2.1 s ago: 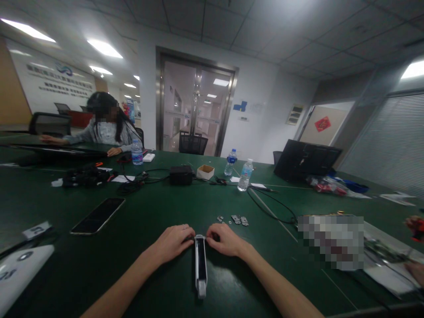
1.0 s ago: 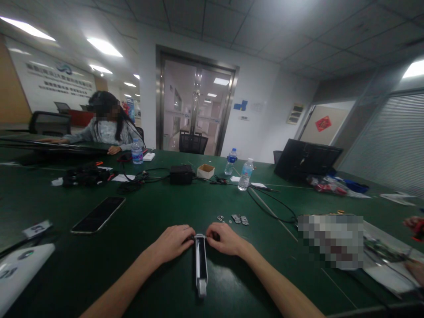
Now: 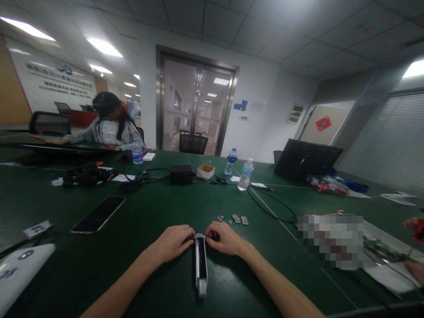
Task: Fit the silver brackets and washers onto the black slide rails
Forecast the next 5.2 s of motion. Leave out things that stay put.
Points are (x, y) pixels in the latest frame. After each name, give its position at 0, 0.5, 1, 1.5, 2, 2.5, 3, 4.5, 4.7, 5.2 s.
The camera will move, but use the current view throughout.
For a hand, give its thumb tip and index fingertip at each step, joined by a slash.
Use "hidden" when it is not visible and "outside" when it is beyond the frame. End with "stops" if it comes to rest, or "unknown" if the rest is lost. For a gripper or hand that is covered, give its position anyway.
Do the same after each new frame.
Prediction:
left hand: (192, 242)/(195, 241) (192, 241)/(195, 240) (192, 241)/(195, 241) (192, 242)/(194, 242) (192, 243)/(195, 241) (192, 243)/(195, 240) (192, 241)/(195, 239) (189, 236)/(192, 226) (189, 235)/(192, 225) (198, 236)/(197, 234)
right hand: (208, 240)/(207, 239) (208, 240)/(207, 239) (207, 238)/(207, 239) (207, 238)/(207, 239) (213, 230)/(213, 230) (232, 221)/(229, 220) (233, 221)/(230, 222) (227, 224)/(228, 224) (228, 218)/(230, 219) (203, 231)/(201, 232)

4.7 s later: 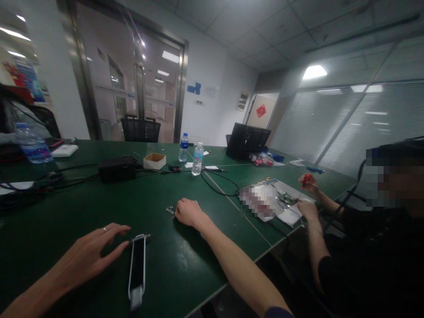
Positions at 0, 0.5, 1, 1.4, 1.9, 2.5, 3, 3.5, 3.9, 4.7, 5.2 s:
left hand: (122, 246)/(128, 231) (130, 245)/(134, 240) (130, 246)/(134, 240) (131, 245)/(136, 239) (130, 243)/(134, 238) (127, 240)/(133, 238) (130, 243)/(137, 239) (109, 248)/(118, 249) (116, 251)/(123, 252) (121, 247)/(123, 248) (121, 247)/(126, 246)
right hand: (176, 210)/(178, 211) (137, 237)/(136, 238) (138, 237)/(136, 237) (138, 236)/(137, 237) (137, 236)/(135, 238) (138, 235)/(134, 238) (138, 237)/(139, 237) (156, 233)/(155, 232) (152, 241)/(150, 240) stops

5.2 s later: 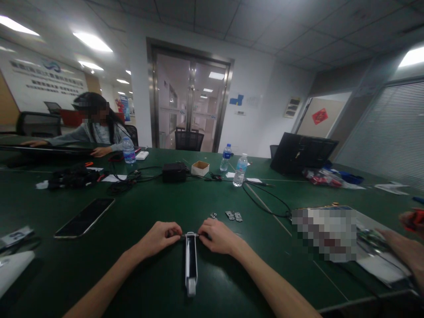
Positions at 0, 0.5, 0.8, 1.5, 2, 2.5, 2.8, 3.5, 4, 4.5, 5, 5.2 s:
left hand: (180, 237)/(182, 236) (179, 237)/(181, 235) (175, 237)/(178, 232) (174, 236)/(179, 231) (175, 233)/(179, 226) (186, 236)/(190, 236) (186, 238)/(192, 237) (176, 239)/(178, 239) (178, 240)/(180, 238) stops
right hand: (201, 238)/(199, 238) (223, 217)/(218, 217) (220, 219)/(215, 218) (222, 222)/(221, 221) (217, 222)/(216, 220) (192, 234)/(191, 235) (191, 235)/(192, 233) (207, 235)/(205, 235) (202, 239)/(202, 239) stops

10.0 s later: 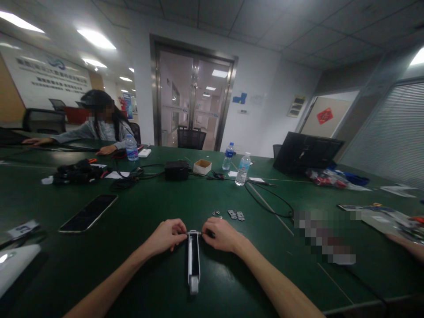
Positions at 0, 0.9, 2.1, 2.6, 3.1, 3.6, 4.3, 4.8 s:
left hand: (189, 236)/(186, 235) (188, 236)/(186, 235) (191, 233)/(194, 234) (191, 232)/(195, 231) (179, 235)/(185, 233) (180, 238)/(183, 236) (183, 236)/(185, 236) (188, 237)/(189, 236)
right hand: (205, 236)/(204, 237) (226, 218)/(222, 215) (196, 230)/(195, 233) (196, 231)/(192, 233) (203, 228)/(201, 231) (205, 236)/(203, 237) stops

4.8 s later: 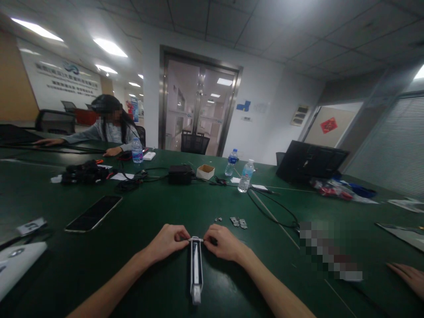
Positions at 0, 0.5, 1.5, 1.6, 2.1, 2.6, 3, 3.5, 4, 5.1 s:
right hand: (207, 243)/(206, 245) (207, 243)/(205, 245) (206, 243)/(205, 245) (206, 243)/(205, 245) (206, 243)/(205, 245) (206, 243)/(205, 245) (206, 243)/(205, 245) (206, 243)/(205, 245) (206, 243)/(205, 245) (222, 221)/(217, 219)

